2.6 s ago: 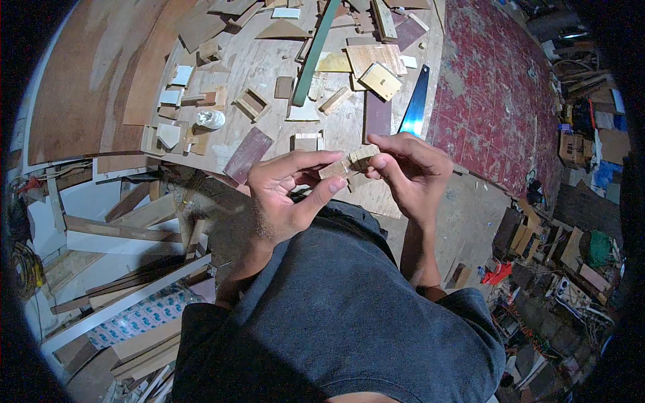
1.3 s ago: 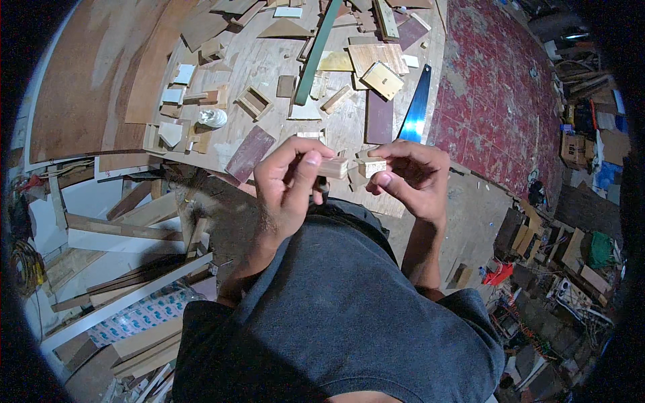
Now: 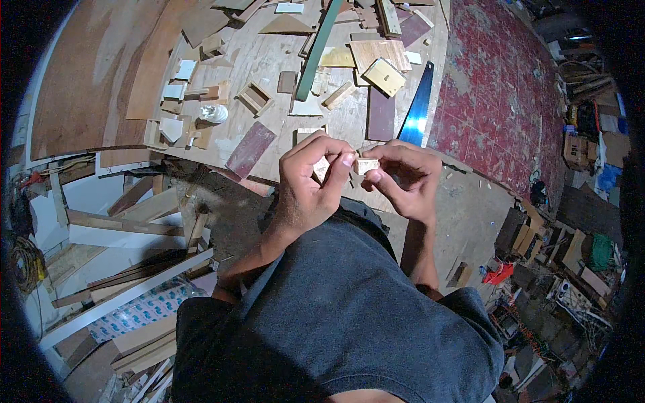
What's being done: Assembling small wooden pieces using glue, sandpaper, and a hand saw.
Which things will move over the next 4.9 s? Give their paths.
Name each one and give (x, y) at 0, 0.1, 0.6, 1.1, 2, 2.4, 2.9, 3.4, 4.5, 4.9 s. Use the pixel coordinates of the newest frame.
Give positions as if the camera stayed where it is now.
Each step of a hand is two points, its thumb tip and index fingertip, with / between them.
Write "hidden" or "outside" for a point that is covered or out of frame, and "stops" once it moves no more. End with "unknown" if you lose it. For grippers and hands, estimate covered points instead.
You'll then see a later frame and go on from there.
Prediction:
hand saw with orange handle: (416, 113) (416, 113) (416, 113) (416, 113) (416, 113) (416, 113) (416, 113) (416, 113) (488, 166) (506, 195)
small wooden cube block: (367, 166) (365, 171) (401, 159) (381, 164) (376, 179) (392, 193) (376, 203) (340, 213) (393, 215) (408, 179)
short rectangular plywood block: (321, 168) hidden hidden hidden hidden hidden (364, 174) stops
left hand: (348, 155)/(345, 155) (346, 154)/(345, 157) (381, 113)/(385, 108) (365, 151)/(371, 149) (346, 152)/(351, 157) (363, 175)/(364, 166) (370, 212)/(377, 196) (340, 219)/(344, 210) (394, 220)/(391, 210) (407, 182)/(408, 177)
right hand: (370, 171)/(367, 158) (370, 173)/(369, 158) (412, 166)/(395, 151) (387, 166)/(376, 152) (392, 165)/(373, 183) (405, 186)/(391, 204) (381, 194)/(374, 207) (342, 213)/(341, 225) (441, 182)/(446, 180) (458, 209)/(453, 214)

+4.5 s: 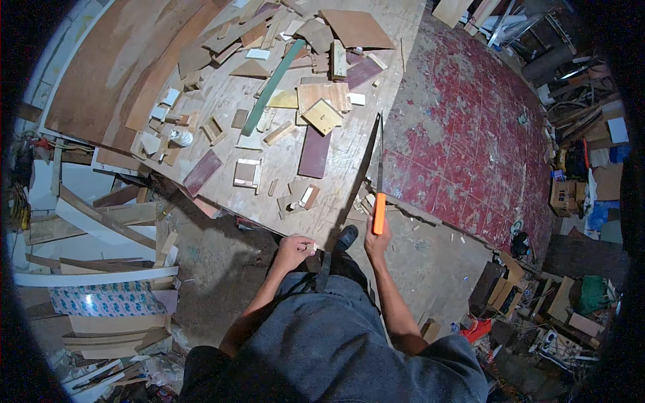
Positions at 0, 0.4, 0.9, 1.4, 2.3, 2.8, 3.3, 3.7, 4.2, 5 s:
hand saw with orange handle: (380, 181) (386, 220) (358, 235) (358, 229) (356, 227) (378, 226) (385, 206) (366, 207) (377, 214) (352, 178)
small wooden cube block: (313, 247) (343, 217) (345, 218) (346, 217) (344, 218) (337, 220) (352, 238) (341, 251) (325, 262) (253, 257)
left hand: (313, 251)/(312, 241) (341, 219)/(343, 215) (343, 223)/(346, 218) (342, 221)/(346, 218) (338, 222)/(345, 218) (337, 223)/(338, 216) (348, 241)/(353, 232) (339, 253)/(343, 249) (319, 266)/(329, 256) (245, 251)/(259, 257)
right hand: (368, 217)/(375, 216) (382, 245)/(380, 252) (358, 251)/(356, 258) (354, 243)/(351, 252) (355, 234)/(351, 242) (368, 247)/(366, 255) (362, 246)/(370, 236) (348, 254)/(352, 252) (369, 241)/(371, 246) (340, 213)/(346, 210)

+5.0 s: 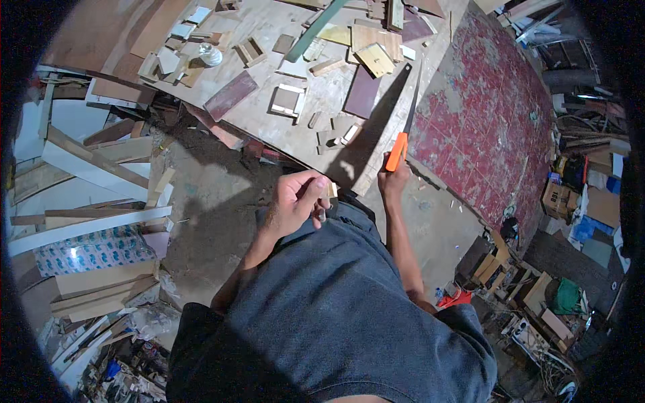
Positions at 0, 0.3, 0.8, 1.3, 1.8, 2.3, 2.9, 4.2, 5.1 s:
hand saw with orange handle: (407, 126) (391, 119) (392, 119) (389, 109) stops
small wooden cube block: (331, 189) (305, 200) (312, 214) (289, 187) (232, 130) (220, 108) (229, 92) (266, 110) (245, 92)
thin wooden strip: (314, 120) (314, 120) (314, 120) (314, 120) (313, 112) (312, 102) (272, 110) (358, 129) (373, 120)
left hand: (326, 180)/(335, 189) (299, 187)/(302, 199) (312, 205)/(322, 208) (286, 177)/(297, 180) (231, 130)/(241, 123) (219, 108)/(228, 100) (225, 98)/(235, 82) (263, 124)/(262, 102) (246, 102)/(244, 84)
right hand: (388, 158)/(394, 156) (367, 163)/(373, 155) (364, 167)/(370, 157) (353, 140)/(359, 140) (322, 122)/(330, 126) (309, 107)/(314, 103) (279, 91)/(289, 123) (360, 113)/(361, 112) (378, 120)/(374, 126)

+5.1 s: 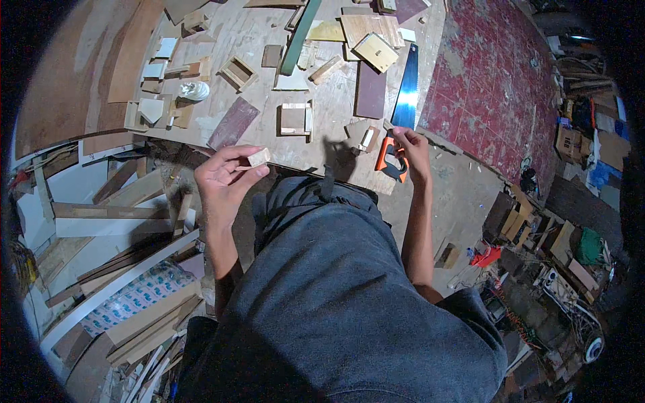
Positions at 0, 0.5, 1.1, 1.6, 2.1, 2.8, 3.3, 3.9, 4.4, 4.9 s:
small wooden cube block: (258, 157) (324, 161) (321, 177) (316, 202) (306, 204) (302, 199) (307, 203) (274, 189) (280, 182) (287, 188)
thin wooden strip: (390, 128) (356, 166) (349, 205) (335, 248) (322, 250) (322, 241) (321, 237) (347, 194) (346, 216) (333, 193)
left hand: (264, 168)/(255, 148) (323, 174)/(319, 149) (322, 198)/(317, 178) (315, 211)/(307, 188) (304, 211)/(299, 189) (299, 205)/(300, 186) (300, 197)/(300, 193) (264, 184)/(267, 180) (271, 179)/(273, 172) (284, 193)/(281, 178)
right hand: (397, 130)/(393, 134) (359, 171)/(359, 152) (356, 196)/(357, 182) (343, 220)/(342, 205) (334, 227)/(337, 204) (332, 226)/(335, 202) (330, 221)/(331, 200) (352, 191)/(351, 172) (344, 201)/(355, 189) (336, 192)/(339, 184)

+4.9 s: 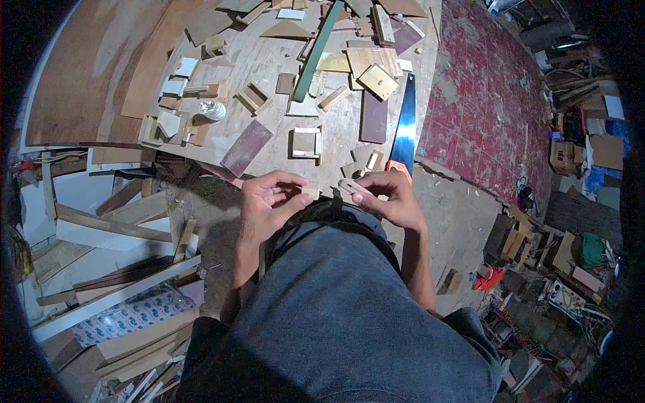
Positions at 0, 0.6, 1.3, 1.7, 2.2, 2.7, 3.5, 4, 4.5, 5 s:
small wooden cube block: (310, 190) (280, 210) (293, 216) (303, 198) (328, 191) (327, 188) (323, 203) (318, 218) (323, 221) (325, 223)
short rectangular plywood block: (359, 173) (353, 176) (349, 177) (356, 168) (354, 192) (355, 187) (352, 203) (350, 216) (354, 222) (358, 217)
thin wooden strip: (356, 188) (356, 124) stops
left hand: (307, 195)/(305, 181) (282, 215)/(278, 202) (292, 220)/(290, 207) (303, 206)/(299, 187) (326, 202)/(322, 179) (325, 198)/(323, 174) (324, 212)/(318, 184) (320, 228)/(318, 204) (324, 234)/(320, 225) (325, 232)/(324, 228)
right hand: (354, 196)/(355, 191) (382, 130)/(381, 130) (348, 181)/(356, 169) (354, 175)/(358, 165) (349, 203)/(354, 183) (349, 198)/(351, 184) (349, 209)/(350, 187) (347, 225)/(350, 202) (345, 236)/(350, 205) (349, 228)/(361, 198)

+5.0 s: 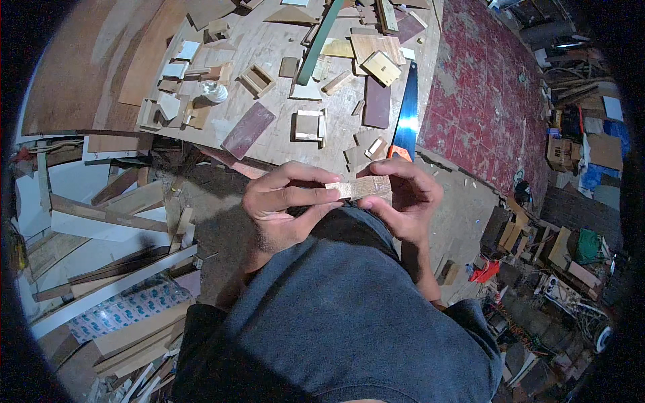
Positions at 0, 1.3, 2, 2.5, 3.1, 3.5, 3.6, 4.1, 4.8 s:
small wooden cube block: (339, 190) (340, 172) (328, 171) (336, 174) (337, 177) (337, 179) (338, 180) (340, 178) (346, 186)
left hand: (337, 202)/(339, 194) (338, 180)/(337, 148) (346, 191)/(326, 165) (348, 194)/(328, 167) (338, 186)/(329, 162) (341, 192)/(329, 164) (343, 193)/(330, 165) (345, 193)/(331, 165) (346, 199)/(339, 176)
right hand: (361, 199)/(373, 167) (367, 183)/(377, 159) (361, 190)/(373, 162) (358, 190)/(372, 167) (357, 194)/(372, 167) (360, 192)/(373, 165) (361, 192)/(374, 165) (364, 190)/(375, 165) (369, 199)/(376, 190)

